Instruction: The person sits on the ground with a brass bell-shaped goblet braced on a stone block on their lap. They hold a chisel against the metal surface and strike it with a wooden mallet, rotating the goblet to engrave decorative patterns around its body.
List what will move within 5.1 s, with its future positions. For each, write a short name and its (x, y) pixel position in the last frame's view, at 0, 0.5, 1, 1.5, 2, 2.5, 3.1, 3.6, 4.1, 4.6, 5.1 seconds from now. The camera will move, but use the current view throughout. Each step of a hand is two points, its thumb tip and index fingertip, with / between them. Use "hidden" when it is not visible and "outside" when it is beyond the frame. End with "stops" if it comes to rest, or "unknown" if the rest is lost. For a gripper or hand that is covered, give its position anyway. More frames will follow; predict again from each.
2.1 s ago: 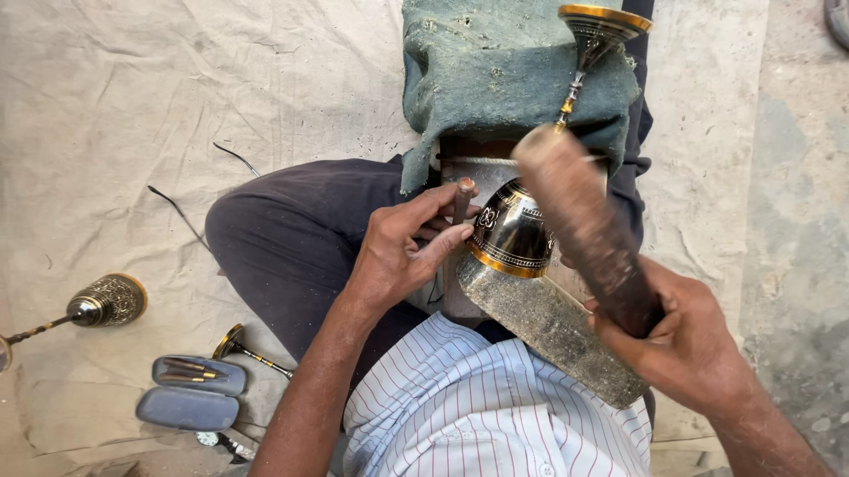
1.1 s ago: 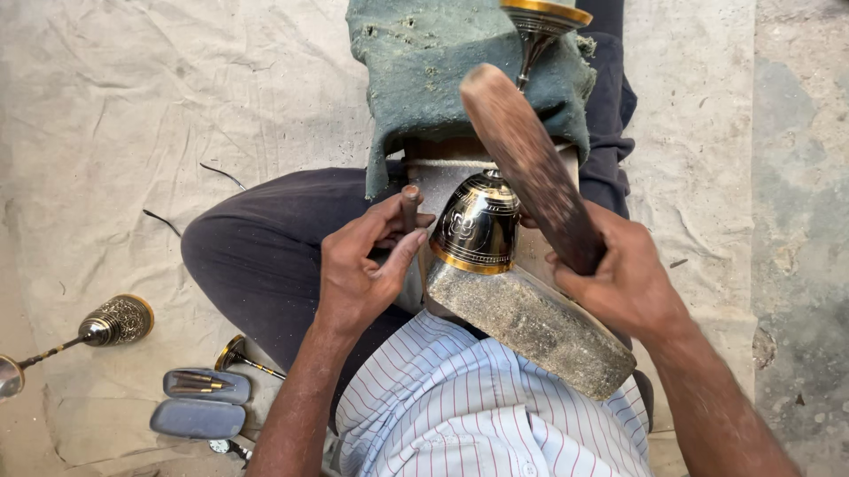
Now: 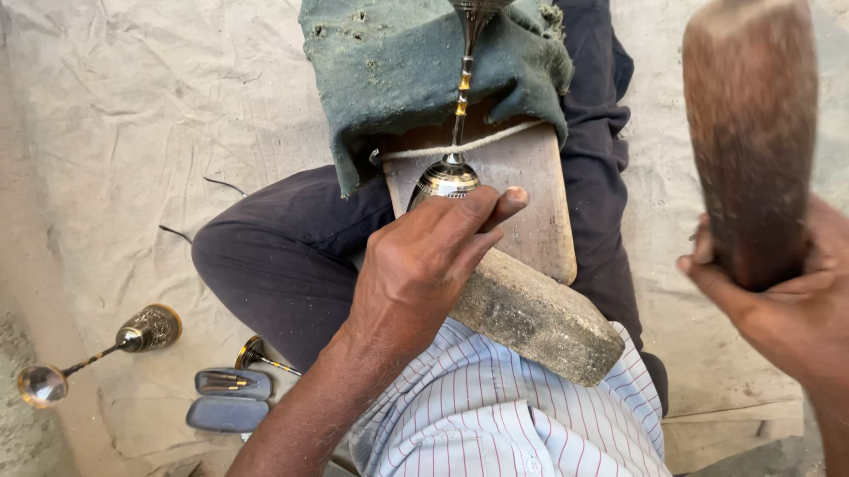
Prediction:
wooden mallet stick: (751, 139) (725, 144) (673, 162) (621, 231) (633, 235) (728, 270) (733, 267) (626, 204) (627, 147) (703, 130) (600, 181)
short brown chisel: (503, 209) (499, 205) (511, 197) (448, 207) (420, 205) (493, 211) (485, 209) stops
left hand: (500, 234)/(494, 187) (493, 237)/(492, 189) (506, 225)/(503, 191) (441, 235)/(443, 198) (448, 242)/(435, 193) (493, 237)/(500, 185) (484, 240)/(486, 182) (485, 238)/(481, 180) (481, 240)/(479, 183) (481, 242)/(476, 184) (481, 237)/(472, 180)
right hand: (687, 263)/(701, 231) (714, 239)/(715, 210) (666, 229)/(672, 215) (592, 265)/(605, 237) (595, 265)/(608, 236) (665, 304)/(702, 244) (674, 273)/(683, 270) (697, 242)/(697, 218) (673, 237)/(675, 193) (656, 225)/(653, 179) (667, 216)/(664, 179)

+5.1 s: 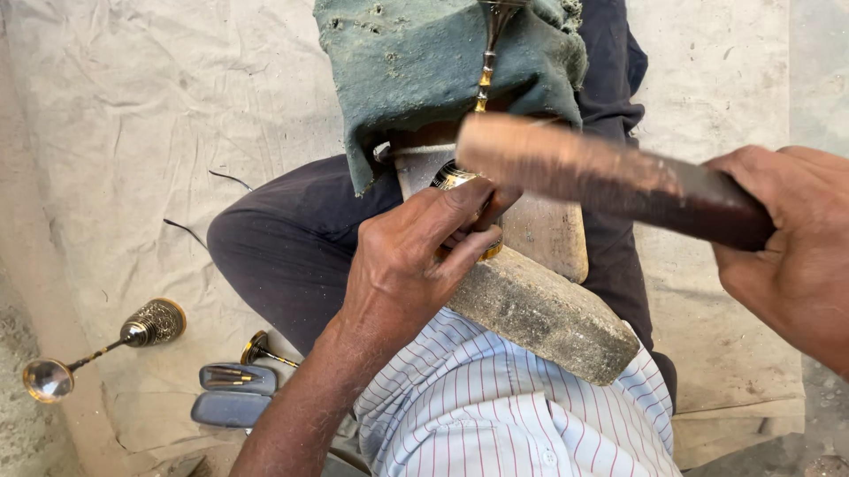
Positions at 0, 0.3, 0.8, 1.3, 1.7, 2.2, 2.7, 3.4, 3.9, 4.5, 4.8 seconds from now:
wooden mallet stick: (617, 179) (694, 118) (720, 100) (627, 177) (648, 174) (673, 115) (701, 91) (641, 152) (726, 59) (726, 82) (783, 39)
short brown chisel: (497, 205) (497, 203) (496, 201) (495, 203) (496, 206) (500, 198) (495, 199) (483, 198) (480, 192) (472, 188) (471, 183)
left hand: (496, 235)/(489, 176) (496, 238)/(489, 185) (495, 238)/(488, 182) (492, 239)/(486, 179) (494, 243)/(488, 182) (491, 241)/(489, 183) (487, 243)/(484, 177) (481, 240)/(478, 176) (479, 238)/(474, 184) (477, 234)/(468, 168) (475, 231)/(466, 159)
right hand: (685, 215)/(684, 178) (698, 217)/(701, 183) (735, 220)/(737, 178) (700, 218)/(702, 178) (744, 216)/(742, 183) (736, 193)/(741, 154) (739, 186)/(742, 145) (752, 187)/(731, 150) (798, 187)/(789, 156) (825, 166)/(842, 137) outside

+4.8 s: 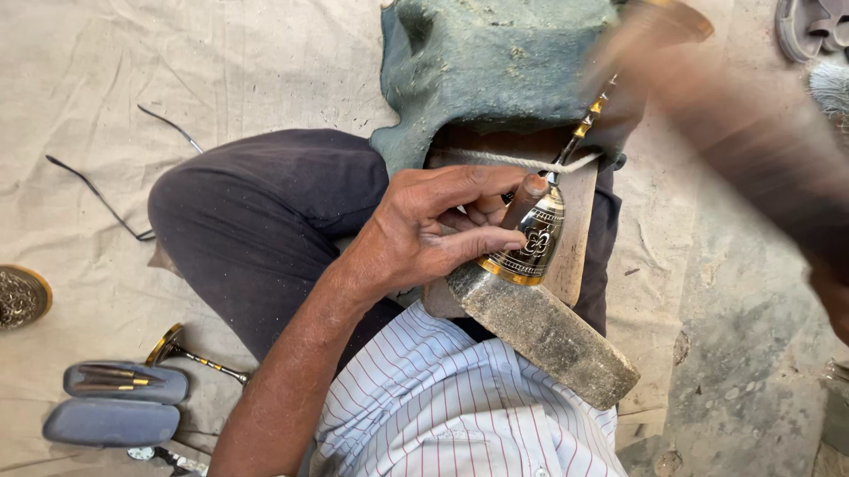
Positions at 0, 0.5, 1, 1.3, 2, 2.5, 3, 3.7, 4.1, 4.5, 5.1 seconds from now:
engraved black and brass goblet: (537, 225) (537, 225) (538, 213) (530, 205) stops
wooden mallet stick: (736, 133) (621, 185) (575, 164) (743, 273) (648, 229) (690, 214) (646, 188) (562, 206) (564, 224) (577, 223) (587, 226)
short brown chisel: (524, 201) (461, 184) (500, 233) (547, 220) (566, 232) (564, 248) (466, 259) (514, 200) (517, 200) (301, 110) (313, 171)
left hand: (515, 251)/(527, 177) (476, 233)/(477, 171) (500, 272)/(510, 215) (541, 265)/(554, 207) (543, 265)/(557, 213) (540, 271)/(561, 229) (483, 270)/(481, 232) (497, 218)/(495, 189) (500, 216)/(501, 188) (305, 126)/(300, 123) (258, 204)/(249, 193)
right hand: (771, 230)/(790, 218) (676, 280)/(672, 244) (569, 281)/(562, 235) (663, 289)/(679, 265) (689, 290)/(702, 279) (708, 280)/(727, 268) (661, 266)/(676, 237) (542, 264)/(557, 227) (541, 260)/(553, 223) (546, 255)/(557, 230) (556, 263)/(567, 231)

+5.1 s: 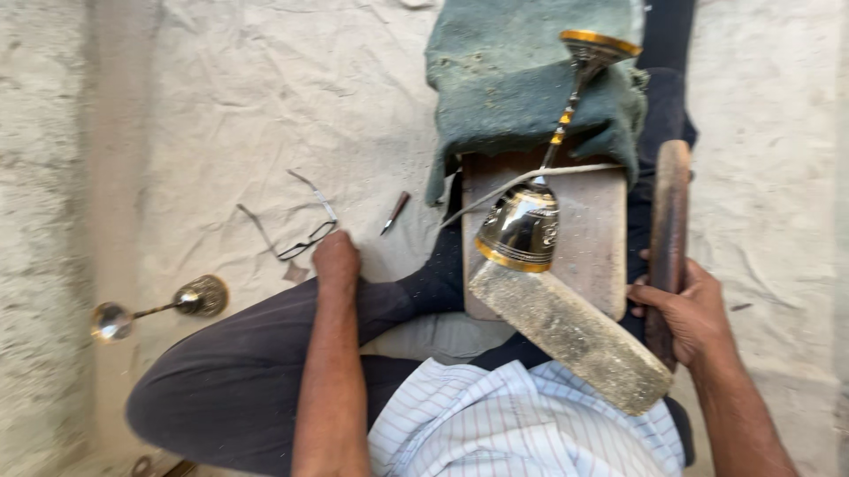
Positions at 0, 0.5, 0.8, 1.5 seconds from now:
dark-handled chisel: hidden (354, 224) (381, 217) (498, 187)
left hand: (358, 236)/(353, 228) (356, 224)/(351, 218) (374, 216)/(373, 208) (515, 215)/(507, 181)

